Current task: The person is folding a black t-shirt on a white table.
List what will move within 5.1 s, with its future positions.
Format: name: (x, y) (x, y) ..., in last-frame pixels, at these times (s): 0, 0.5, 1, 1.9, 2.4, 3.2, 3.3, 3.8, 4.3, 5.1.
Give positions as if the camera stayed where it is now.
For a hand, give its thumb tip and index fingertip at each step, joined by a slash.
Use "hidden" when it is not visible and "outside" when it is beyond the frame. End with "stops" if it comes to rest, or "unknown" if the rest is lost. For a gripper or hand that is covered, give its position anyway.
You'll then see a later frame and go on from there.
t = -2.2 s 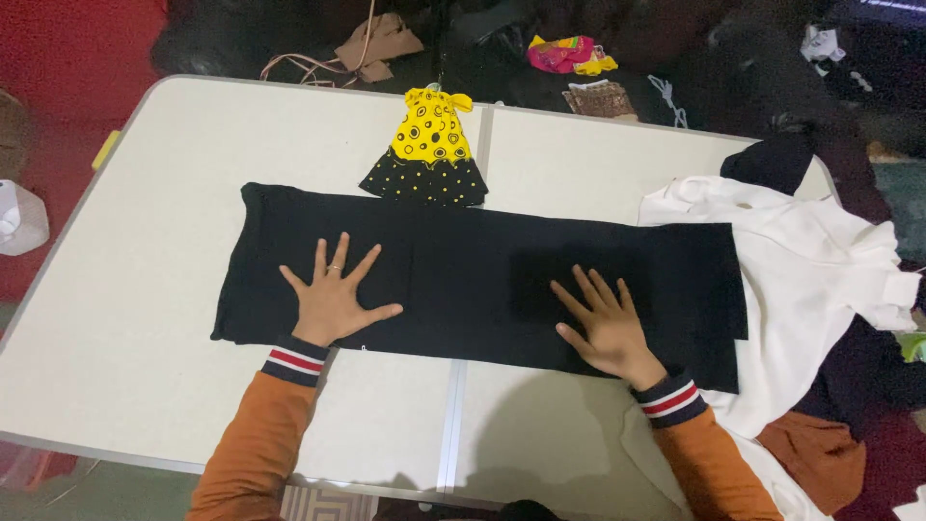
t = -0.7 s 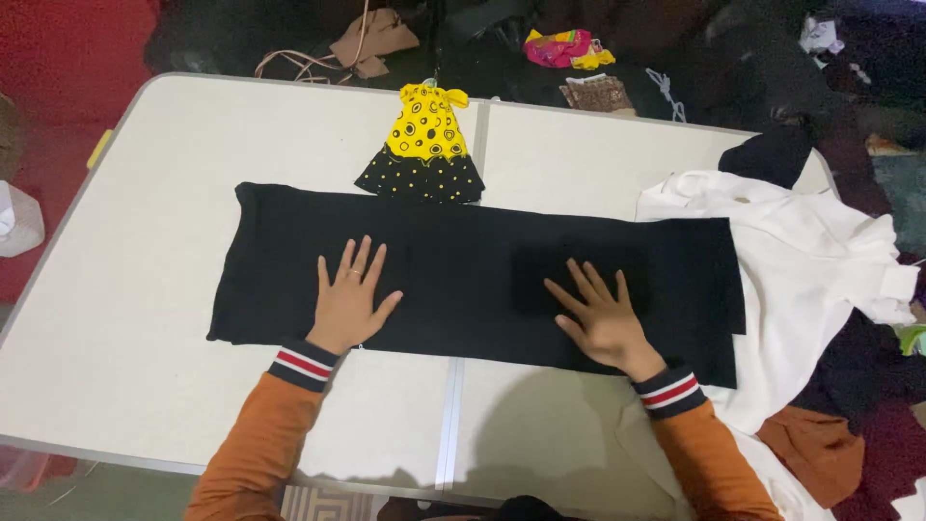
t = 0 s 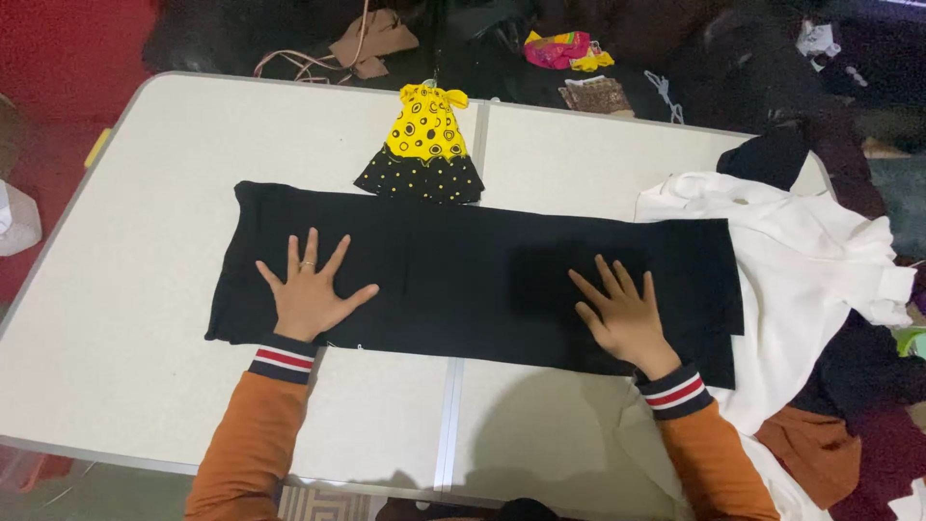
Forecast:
left hand: (377, 287)/(349, 239) (324, 258)/(280, 233) (368, 274)/(336, 221) (372, 280)/(347, 240) (334, 263)/(302, 234) (386, 294)/(377, 250) (387, 294)/(379, 250) (374, 292)/(364, 247) (337, 269)/(313, 237) (321, 254)/(279, 221)
right hand: (575, 303)/(570, 275) (623, 297)/(629, 268) (575, 312)/(571, 269) (557, 325)/(549, 288) (609, 296)/(619, 267) (558, 321)/(549, 284) (557, 321)/(548, 285) (566, 310)/(560, 277) (606, 289)/(610, 265) (629, 282)/(658, 239)

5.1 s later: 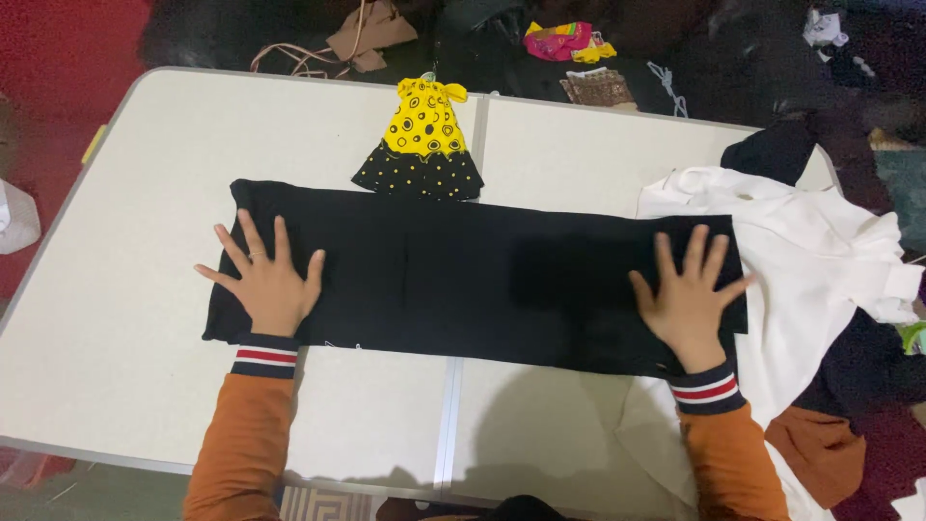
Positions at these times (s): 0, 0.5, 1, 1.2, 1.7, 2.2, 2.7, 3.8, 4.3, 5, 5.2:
left hand: (320, 250)/(278, 217) (393, 299)/(391, 253) (362, 282)/(352, 241) (347, 272)/(333, 236) (334, 261)/(298, 234) (331, 253)/(283, 220) (395, 300)/(391, 253) (331, 266)/(304, 234) (310, 253)/(263, 236) (373, 295)/(370, 248) (372, 294)/(367, 246)
right hand: (632, 278)/(662, 234) (562, 314)/(556, 278) (583, 297)/(575, 266) (597, 292)/(590, 264) (628, 283)/(633, 258) (658, 276)/(689, 241) (564, 313)/(555, 278) (636, 281)/(637, 260) (644, 280)/(648, 254) (571, 308)/(563, 274) (573, 306)/(564, 273)

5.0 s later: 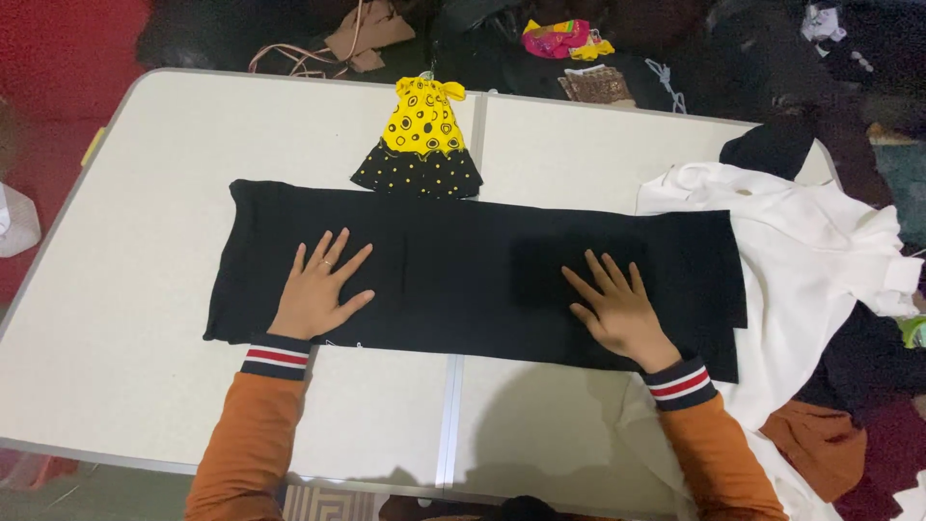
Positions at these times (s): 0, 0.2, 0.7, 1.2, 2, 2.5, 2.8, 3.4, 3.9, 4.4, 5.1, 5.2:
left hand: (374, 294)/(371, 247) (373, 293)/(368, 245) (355, 282)/(336, 236) (326, 259)/(278, 234) (384, 313)/(383, 256) (368, 290)/(360, 244) (359, 280)/(345, 239) (337, 268)/(311, 230) (306, 249)/(252, 236) (377, 289)/(363, 234) (366, 284)/(356, 242) (355, 278)/(343, 239)
right hand: (572, 305)/(563, 271) (574, 303)/(564, 270) (590, 292)/(589, 261) (632, 275)/(649, 246) (571, 315)/(566, 275) (584, 299)/(580, 267) (600, 288)/(598, 260) (652, 277)/(676, 243) (718, 262)/(766, 226) (596, 289)/(610, 241) (601, 290)/(604, 258) (619, 287)/(629, 257)

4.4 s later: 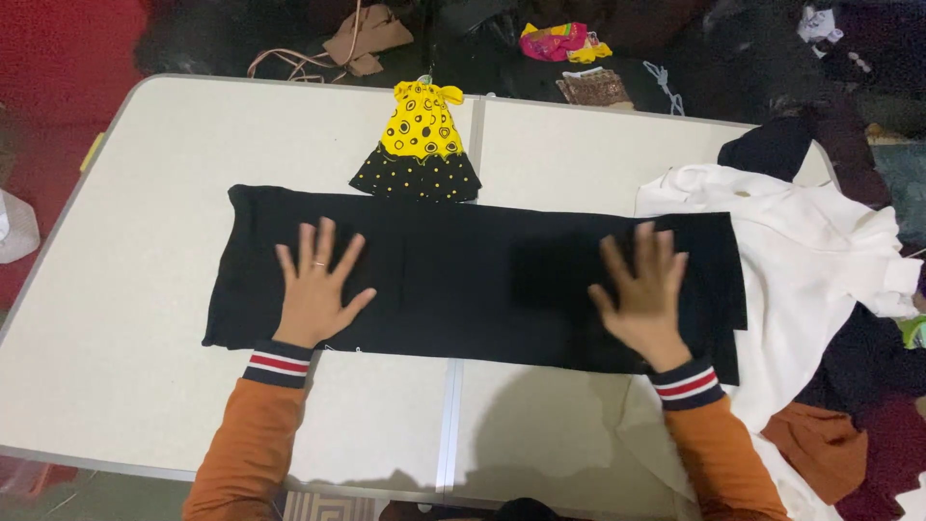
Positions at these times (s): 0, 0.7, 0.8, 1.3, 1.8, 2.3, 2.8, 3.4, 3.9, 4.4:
black t-shirt: (477, 281) (477, 281) (477, 281) (477, 281) (476, 283) (477, 282) (476, 282) (473, 282) (473, 283) (443, 279)
left hand: (375, 291)/(361, 237) (363, 286)/(354, 244) (353, 280)/(340, 241) stops
right hand: (594, 290)/(607, 242) (599, 290)/(601, 259) (617, 288)/(627, 258) (700, 276)/(748, 272) (695, 289)/(725, 279) (690, 285)/(732, 282) (693, 290)/(717, 284) (670, 273)/(692, 279) (695, 289)/(688, 265) (583, 253)/(583, 224)

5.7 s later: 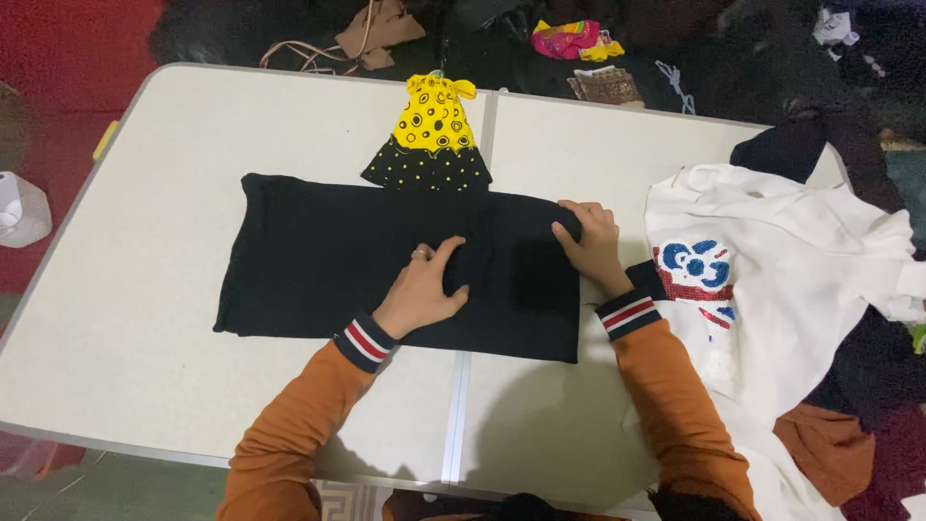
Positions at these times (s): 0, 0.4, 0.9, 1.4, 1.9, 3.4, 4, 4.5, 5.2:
black t-shirt: (409, 266) (409, 267) (408, 266) (409, 268) (408, 268) (407, 267) (411, 268) (455, 279) (452, 279)
left hand: (464, 292)/(463, 240) (460, 265)/(446, 233) (445, 242)/(438, 229) (481, 239)/(445, 198) (460, 232)/(452, 209) (457, 212)/(431, 190) (461, 290)/(444, 247) (496, 300)/(492, 271) (510, 327)/(515, 311)
right hand: (553, 223)/(560, 201) (553, 224)/(560, 204) (550, 224)/(558, 203) (558, 221)/(564, 211) (557, 218)/(559, 205) (553, 216)/(571, 207) (550, 275)/(568, 221) (599, 288)/(605, 239) (597, 293)/(607, 264)

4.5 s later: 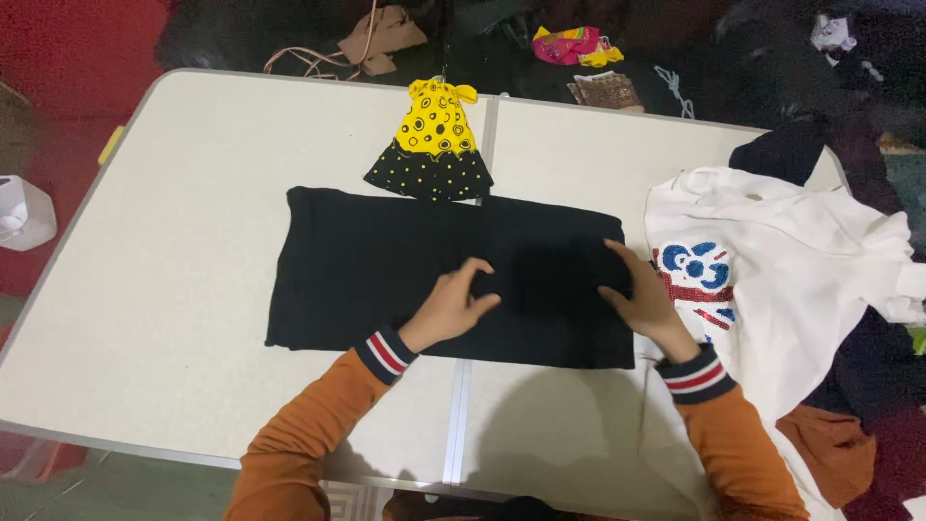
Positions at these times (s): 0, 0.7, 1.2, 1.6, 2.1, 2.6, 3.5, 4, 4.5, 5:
left hand: (495, 300)/(491, 271) (509, 327)/(514, 311) (509, 317)/(508, 286) (517, 371)/(538, 319) (516, 389)/(513, 318) (515, 398)/(506, 353) (518, 370)/(529, 315) (507, 387)/(534, 352) (458, 260)/(443, 218) (372, 266)/(364, 231)
right hand: (597, 289)/(603, 240) (596, 293)/(605, 265) (599, 295)/(617, 262) (545, 340)/(543, 292) (546, 339)/(542, 292) (545, 340)/(542, 293) (540, 301)/(535, 263) (540, 302)/(540, 264) (529, 313)/(522, 272) (529, 320)/(522, 274)

